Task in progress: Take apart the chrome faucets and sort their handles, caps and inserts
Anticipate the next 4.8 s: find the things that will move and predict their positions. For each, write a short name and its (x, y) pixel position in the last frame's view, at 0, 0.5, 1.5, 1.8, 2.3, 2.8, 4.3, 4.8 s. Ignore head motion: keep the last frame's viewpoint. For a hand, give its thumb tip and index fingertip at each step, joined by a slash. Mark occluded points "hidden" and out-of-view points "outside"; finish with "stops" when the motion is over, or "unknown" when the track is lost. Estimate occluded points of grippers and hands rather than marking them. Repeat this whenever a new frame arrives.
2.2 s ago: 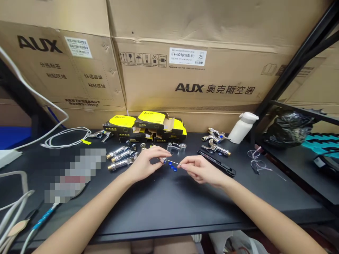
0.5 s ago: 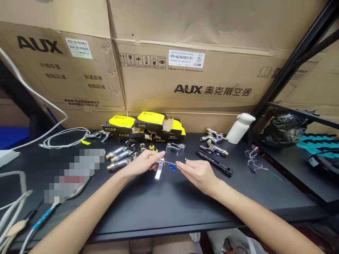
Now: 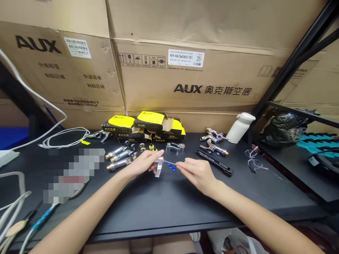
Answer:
small screwdriver: (179, 166) (179, 169) (180, 167) (180, 168) (179, 178) stops
chrome lever handle: (159, 167) (160, 170) (158, 169) (158, 167) (157, 156) (161, 157) (159, 152) (154, 148)
tiny silver screw: hidden hidden hidden hidden hidden hidden (171, 154) (186, 158)
left hand: (164, 152)/(157, 166) (166, 156)/(159, 166) (164, 153)/(172, 161) (163, 152)/(167, 164) (156, 146)/(162, 153) (159, 148)/(165, 155) (155, 145)/(162, 150) (151, 141)/(153, 153)
right hand: (180, 167)/(175, 169) (178, 170)/(179, 172) (177, 169)/(180, 172) (176, 169)/(179, 173) (177, 177)/(175, 182) (171, 163)/(167, 160) (173, 155)/(172, 158) (189, 158)/(187, 161)

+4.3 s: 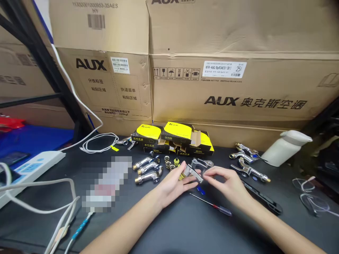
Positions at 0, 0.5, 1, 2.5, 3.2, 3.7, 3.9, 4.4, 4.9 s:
chrome lever handle: (193, 174) (191, 168) (210, 181) (210, 170) (217, 170) stops
yellow valve insert: (182, 175) (178, 172) (192, 183) (168, 170) stops
tiny silver screw: (203, 175) (216, 178) hidden hidden hidden hidden hidden hidden hidden
small blue cap: (255, 178) (255, 178) hidden hidden hidden (257, 174) (256, 174) (213, 187) (208, 188)
chrome faucet body: (255, 173) (255, 173) (255, 173) (255, 173) (255, 173) (255, 173) (255, 173) (255, 173) (253, 166)
left hand: (186, 162)/(193, 169) (181, 158)/(183, 171) (196, 176)/(201, 180) (170, 171)/(169, 169) (173, 158)/(166, 160) (170, 154)/(166, 158) (170, 155)/(166, 159) (173, 157)/(169, 161) (173, 158)/(169, 162)
right hand: (206, 177)/(204, 179) (220, 179)/(217, 182) (211, 185)/(203, 171) (207, 172)/(208, 170) (244, 171)/(247, 168) (259, 180)/(260, 182) (259, 179)/(258, 179) (211, 186)/(209, 188) (250, 169)/(240, 164)

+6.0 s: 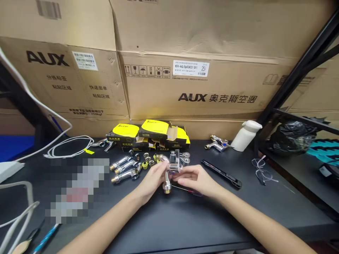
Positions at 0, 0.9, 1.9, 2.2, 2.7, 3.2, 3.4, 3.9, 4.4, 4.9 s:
chrome faucet body: (167, 175) (163, 182) (163, 173) (163, 174) (160, 176) (164, 169) (165, 168) (171, 176) (171, 187) (168, 183)
chrome lever handle with yellow insert: (175, 160) (177, 178) (179, 162) (178, 166) (184, 159) (205, 174) stops
small metal faucet nozzle: (157, 157) (162, 159) (155, 155) (154, 156) (155, 155) (156, 152) (168, 159) (186, 174) (187, 176) (185, 174)
left hand: (169, 162)/(177, 167) (174, 166)/(170, 177) (169, 163)/(169, 171) (169, 162)/(168, 170) (166, 160)/(168, 174) (166, 160)/(171, 154) (170, 166)/(169, 157) (178, 178)/(176, 171) (179, 178)/(178, 175) (178, 180)/(176, 175)
right hand: (180, 183)/(174, 176) (181, 183)/(176, 179) (183, 180)/(177, 167) (183, 178)/(177, 175) (195, 163)/(189, 159) (202, 174)/(207, 176) (200, 166)/(203, 168) (183, 170)/(181, 175) (183, 180)/(183, 175) (185, 174)/(183, 174)

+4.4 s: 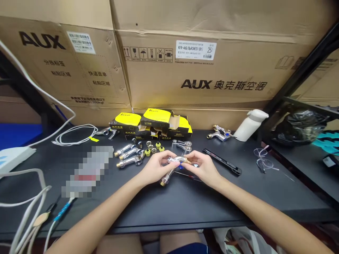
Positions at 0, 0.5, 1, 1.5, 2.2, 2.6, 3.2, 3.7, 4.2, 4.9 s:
chrome faucet body: (172, 167) (171, 165) (171, 168) (155, 152) (127, 138) (148, 145) (170, 152) (165, 156) (171, 164) (146, 174)
small metal faucet nozzle: (188, 162) (186, 160) (186, 158) (190, 152) (155, 153) stops
left hand: (180, 164)/(179, 161) (179, 166)/(177, 161) (179, 168)/(175, 162) (160, 142)/(158, 142) (130, 129)/(132, 127) (157, 143)/(155, 137) (170, 157)/(167, 145) (167, 147)/(165, 144) (176, 160)/(171, 153) (146, 176)/(150, 174)
right hand: (184, 165)/(184, 161) (186, 160)/(184, 160) (186, 161)/(184, 157) (189, 156)/(191, 153) (157, 157)/(157, 158) (173, 159)/(172, 157) (183, 157)/(182, 160) (183, 166)/(179, 156) (176, 176)/(175, 167) (184, 156)/(182, 157)

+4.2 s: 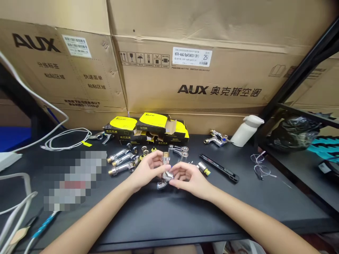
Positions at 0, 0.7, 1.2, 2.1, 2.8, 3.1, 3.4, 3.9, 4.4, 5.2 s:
small screwdriver: (183, 184) (183, 184) (183, 184) (183, 184) (183, 184) (183, 184) (183, 184) (183, 184) (180, 182) (191, 161)
chrome faucet body: (166, 173) (140, 183) (134, 180) hidden hidden (138, 184) (134, 180) (119, 179) stops
chrome lever handle with yellow insert: (202, 167) (202, 167) (202, 167) (202, 167) (202, 167) (202, 167) (199, 169) (184, 164) (165, 161) (161, 156)
left hand: (171, 168)/(167, 160) (140, 184)/(144, 182) (133, 182)/(130, 179) (128, 175)/(133, 171) (150, 175)/(146, 173) (138, 197)/(138, 185) (125, 184)/(131, 182) (184, 175)/(184, 161) (173, 165)/(173, 157) (166, 158)/(167, 152)
right hand: (172, 186)/(170, 175) (180, 164)/(179, 164) (183, 158)/(182, 161) (187, 155)/(186, 158) (197, 142)/(196, 145) (195, 149)/(196, 151) (201, 174)/(203, 167) (183, 169)/(179, 159) (181, 184)/(184, 180) (191, 162)/(191, 166)

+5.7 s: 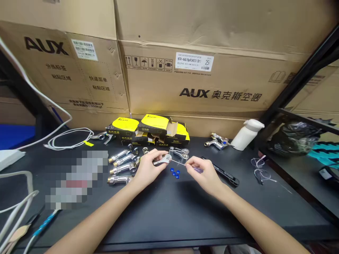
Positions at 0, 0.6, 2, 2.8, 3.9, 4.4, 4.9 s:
small screwdriver: (189, 167) (185, 166) (185, 174) (192, 180) (190, 182) (185, 173) (185, 171)
left hand: (168, 161)/(169, 155) (164, 161)/(169, 155) (164, 155)/(161, 171) (162, 161)/(149, 176) (162, 160)/(151, 176) (167, 161)/(160, 174) (166, 160)/(161, 172)
right hand: (188, 167)/(187, 171) (187, 161)/(180, 167) (190, 176)/(182, 172) (199, 183)/(189, 182) (192, 185)/(184, 177) (185, 175)/(183, 177) (184, 172)/(184, 174)

